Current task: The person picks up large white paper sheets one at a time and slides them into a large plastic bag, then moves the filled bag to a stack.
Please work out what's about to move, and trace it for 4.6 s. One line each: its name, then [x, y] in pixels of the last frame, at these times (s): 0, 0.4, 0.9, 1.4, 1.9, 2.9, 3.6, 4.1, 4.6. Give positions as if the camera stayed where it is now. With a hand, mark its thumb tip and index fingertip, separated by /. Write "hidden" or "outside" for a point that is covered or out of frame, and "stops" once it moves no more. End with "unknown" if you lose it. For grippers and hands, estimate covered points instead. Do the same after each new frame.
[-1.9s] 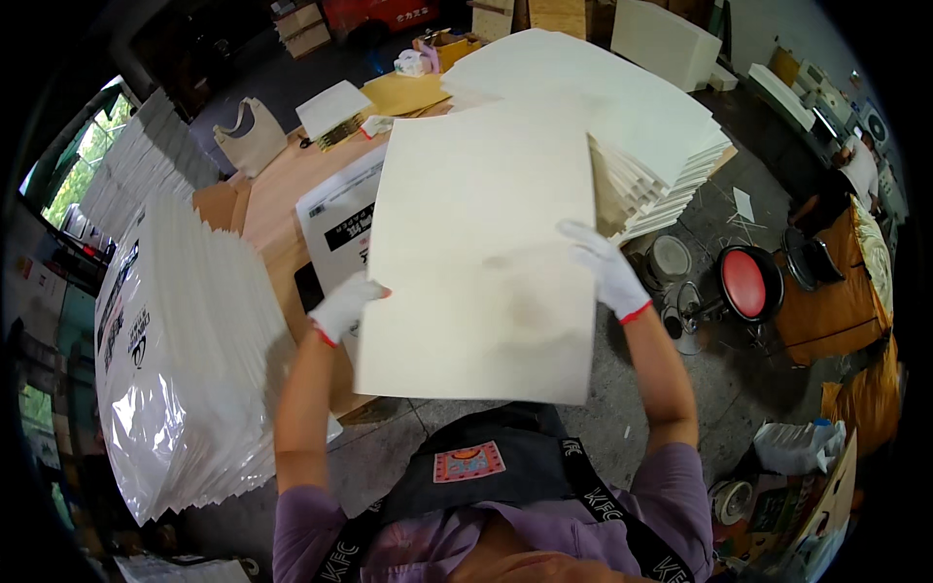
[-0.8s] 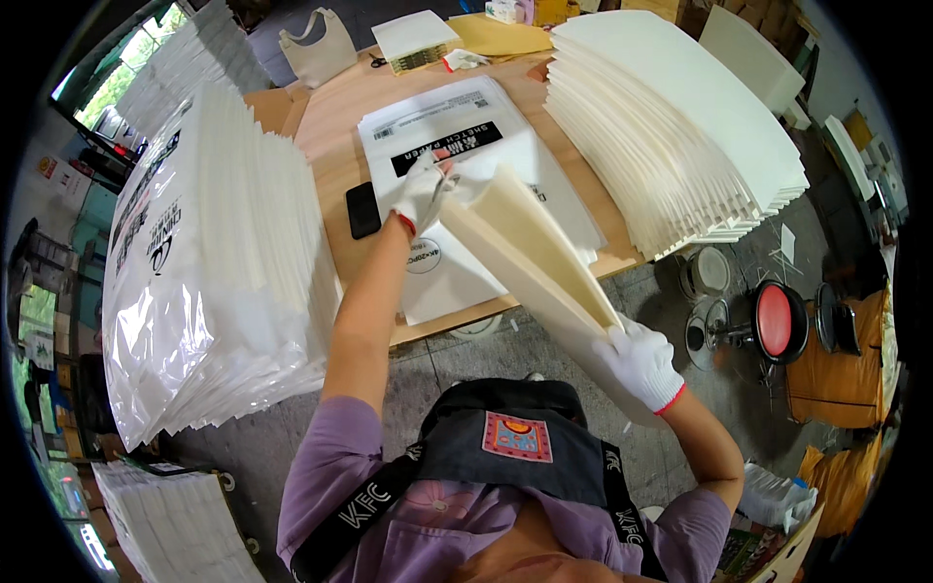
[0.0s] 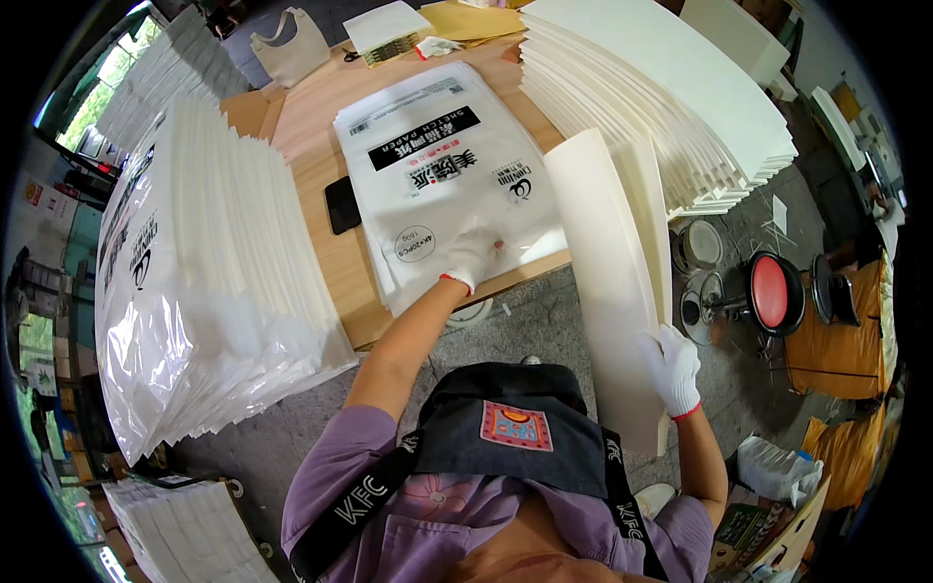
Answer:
bundle of large white paper sheets: [615, 277] [549, 271] [548, 266] [534, 273] [502, 237] [460, 247] [433, 237] [93, 253] hidden
printed plastic sketch paper bag: [449, 178] [439, 176] [427, 169] [434, 189] [461, 163] [457, 243] [431, 238] [73, 277] [119, 250]
left hand: [494, 245]/[493, 243] [433, 169]/[435, 156] [464, 161]/[471, 150] [533, 232]/[542, 218] [544, 244]/[551, 236] [398, 370]/[392, 373] [371, 255]/[370, 239] [56, 405]/[58, 396] [354, 395]/[345, 391]
right hand: [646, 340]/[653, 343] [598, 331]/[605, 329] [603, 339]/[613, 337] [569, 268]/[575, 269] [508, 272]/[511, 246] [580, 356]/[560, 349] [522, 305]/[503, 298] [180, 215]/[203, 225] [428, 221]/[432, 225]

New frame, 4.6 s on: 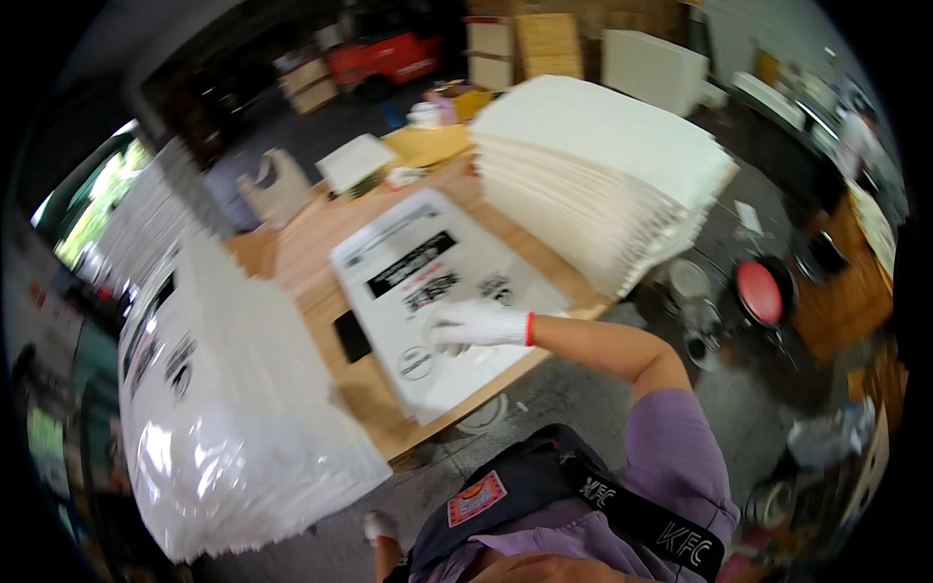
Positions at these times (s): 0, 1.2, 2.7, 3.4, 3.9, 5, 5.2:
bundle of large white paper sheets: [612, 131] [571, 257] [519, 345] [488, 329] [461, 353] [441, 335] [287, 360]
printed plastic sketch paper bag: [437, 291] [437, 291] [447, 288] [461, 297] [463, 349] [443, 336] [290, 358]
left hand: [389, 508]/[380, 506] [469, 279]/[480, 279] [426, 273]/[426, 254] [528, 354]/[535, 340] [431, 472]/[421, 472] [383, 359]/[385, 354] [189, 480]/[185, 442]
right hand: [433, 334]/[437, 338] [664, 236]/[663, 204] [602, 391]/[611, 389] [516, 386]/[515, 360] [592, 401]/[581, 381] [529, 391]/[514, 388] [441, 374]/[427, 371]

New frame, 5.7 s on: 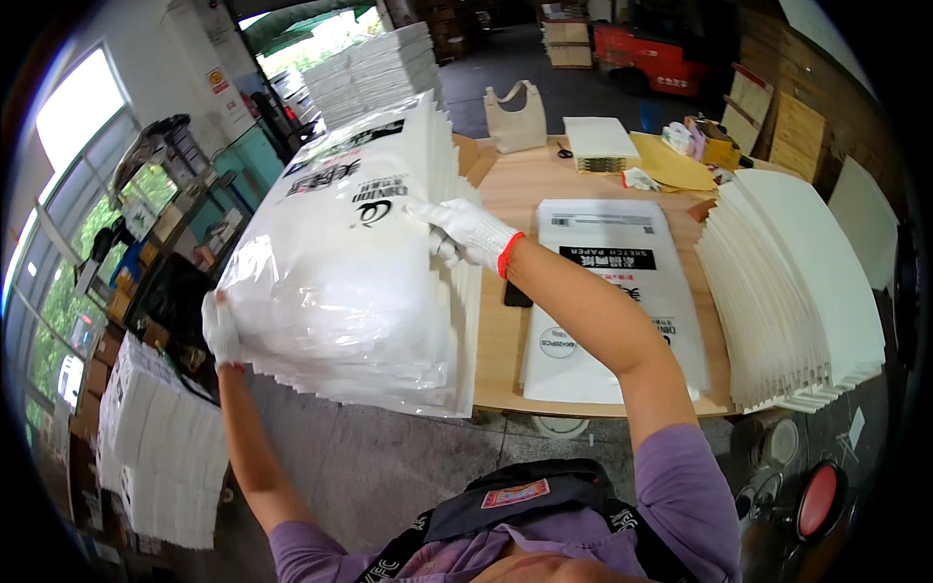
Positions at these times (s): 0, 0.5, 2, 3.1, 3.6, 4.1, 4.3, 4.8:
printed plastic sketch paper bag: [343, 219] [388, 188] stops
bundle of large white paper sheets: [813, 262] [813, 262] [672, 362] [661, 382] [657, 418] [614, 363] [612, 364] [602, 376]
printed plastic sketch paper bag: [612, 291] [612, 291] [612, 291] [633, 294] [650, 314] [623, 331] [616, 338] [599, 376]
left hand: [205, 301]/[206, 297] [480, 446]/[481, 444] [613, 380]/[618, 360] [612, 273]/[620, 260] [696, 418]/[706, 416] [621, 441]/[630, 434] [560, 422]/[564, 415] [476, 455]/[477, 459]
right hand: [407, 206]/[417, 236] [716, 349]/[719, 345] [706, 390]/[708, 374] [688, 462]/[697, 464] [679, 408]/[682, 411] [662, 432]/[677, 404] [673, 452]/[685, 415] [626, 515]/[619, 497]

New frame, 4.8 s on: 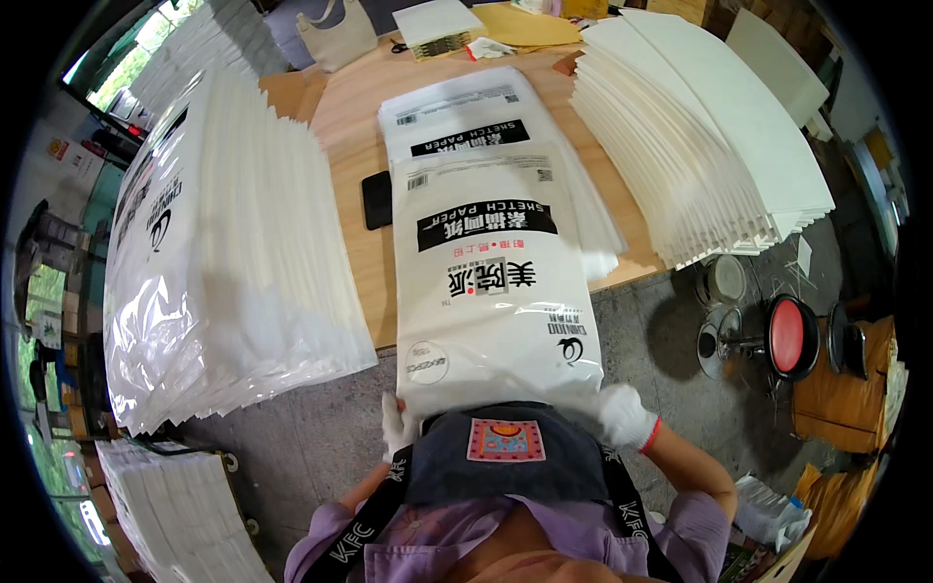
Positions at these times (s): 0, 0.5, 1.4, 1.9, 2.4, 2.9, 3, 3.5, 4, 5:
bundle of large white paper sheets: [493, 277] [494, 248] [106, 238] hidden hidden hidden hidden hidden hidden hidden
printed plastic sketch paper bag: [493, 274] [494, 248] [90, 258] [132, 218] stops
bundle of large white paper sheets: [736, 109] [736, 109] [736, 109] [736, 109] [752, 115] [734, 163] [717, 185] [575, 232] [587, 250] [584, 284]
printed plastic sketch paper bag: [466, 114] [466, 114] [466, 114] [466, 114] [466, 114] [466, 114] [466, 114] [466, 114] [496, 192] [538, 189]
left hand: [403, 397]/[407, 400] [421, 357]/[418, 348] [45, 388]/[46, 377] [347, 398]/[338, 390] [556, 282]/[563, 279] [638, 132]/[642, 153] [619, 169]/[620, 175] [533, 302]/[525, 269] [528, 280]/[523, 264] [635, 310]/[647, 295]
right hand: [578, 415]/[563, 400] [598, 317]/[600, 314] [180, 189]/[208, 204] [466, 228]/[471, 232] [759, 210]/[772, 196] [674, 252]/[691, 238] [687, 286]/[702, 246] [617, 262]/[618, 244] [607, 271]/[614, 273] [579, 285]/[588, 279]

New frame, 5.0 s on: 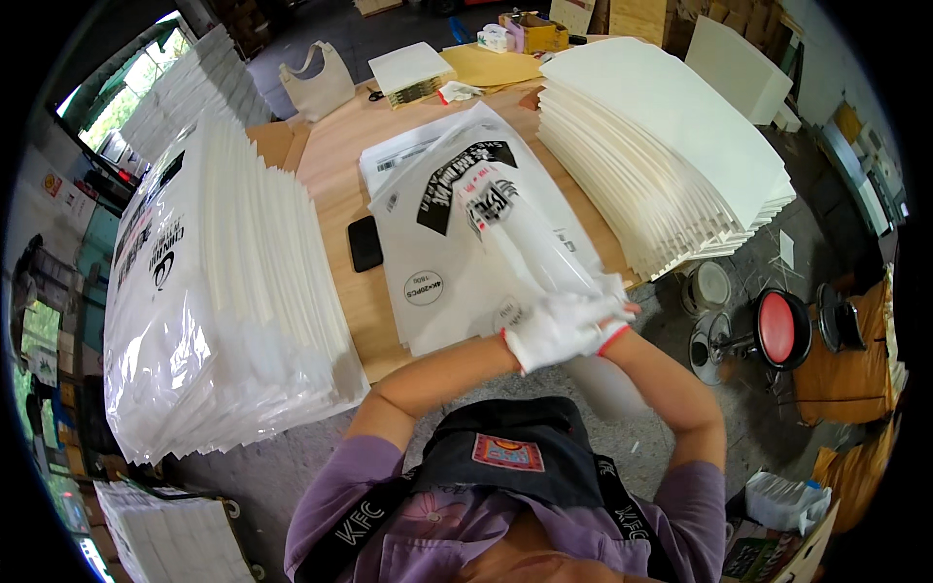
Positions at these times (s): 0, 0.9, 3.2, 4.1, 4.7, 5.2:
bundle of large white paper sheets: [561, 306] [471, 293] hidden hidden hidden hidden
printed plastic sketch paper bag: [499, 219] [470, 267] [146, 246] stops
bundle of large white paper sheets: [678, 114] [678, 114] [678, 114] [638, 179] [529, 266] [545, 262]
printed plastic sketch paper bag: [401, 248] [401, 248] [401, 248] [401, 248] [401, 248] [448, 229]
left hand: [607, 320]/[616, 305] [377, 376]/[376, 379] [453, 384]/[458, 378] [569, 180]/[576, 185] [555, 333]/[533, 283] [488, 304]/[483, 301]
right hand: [556, 307]/[564, 301] [578, 379]/[563, 360] [611, 223]/[620, 217] [667, 263]/[669, 240] [544, 284]/[553, 287] [585, 310]/[592, 309]

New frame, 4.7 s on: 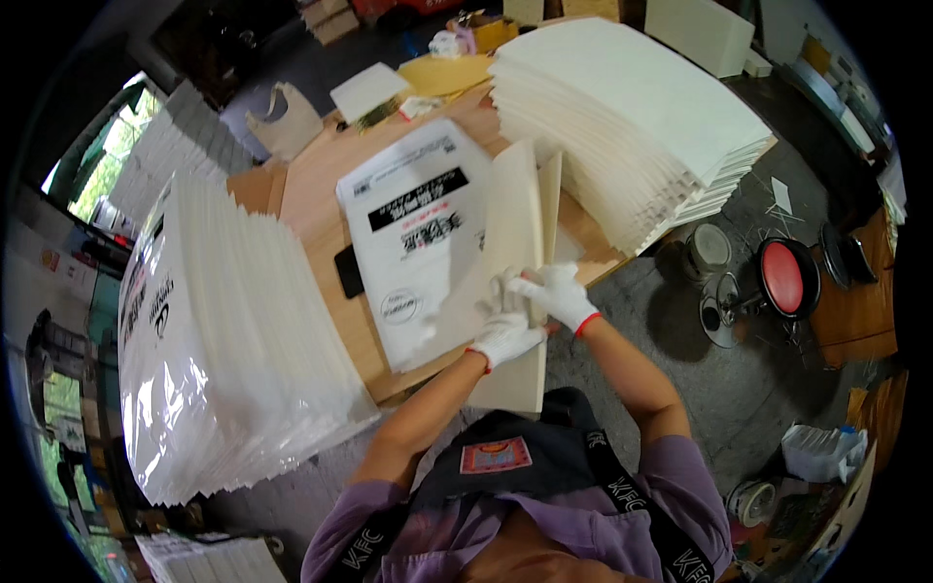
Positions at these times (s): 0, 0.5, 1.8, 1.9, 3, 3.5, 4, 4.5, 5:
bundle of large white paper sheets: [518, 262] [527, 257] [534, 263] [528, 251] [475, 279] [460, 271] [155, 298] [170, 339] hidden
printed plastic sketch paper bag: [420, 240] [420, 242] [448, 206] [448, 208] [464, 279] [455, 273] [135, 324] [157, 353] [146, 290]
left hand: [546, 326]/[518, 280] [478, 307]/[474, 305] [572, 301]/[583, 290] [574, 294]/[585, 285] [431, 419]/[430, 411] [391, 319]/[400, 315] [44, 424]/[50, 415] [165, 475]/[159, 468] [462, 394]/[463, 389]
right hand: [525, 279]/[538, 280] [566, 299]/[575, 297] [506, 273]/[509, 256] [499, 284]/[501, 266] [605, 353]/[601, 333] [559, 315]/[550, 314] [302, 242]/[296, 242] [199, 261]/[222, 280] [637, 195]/[643, 178]

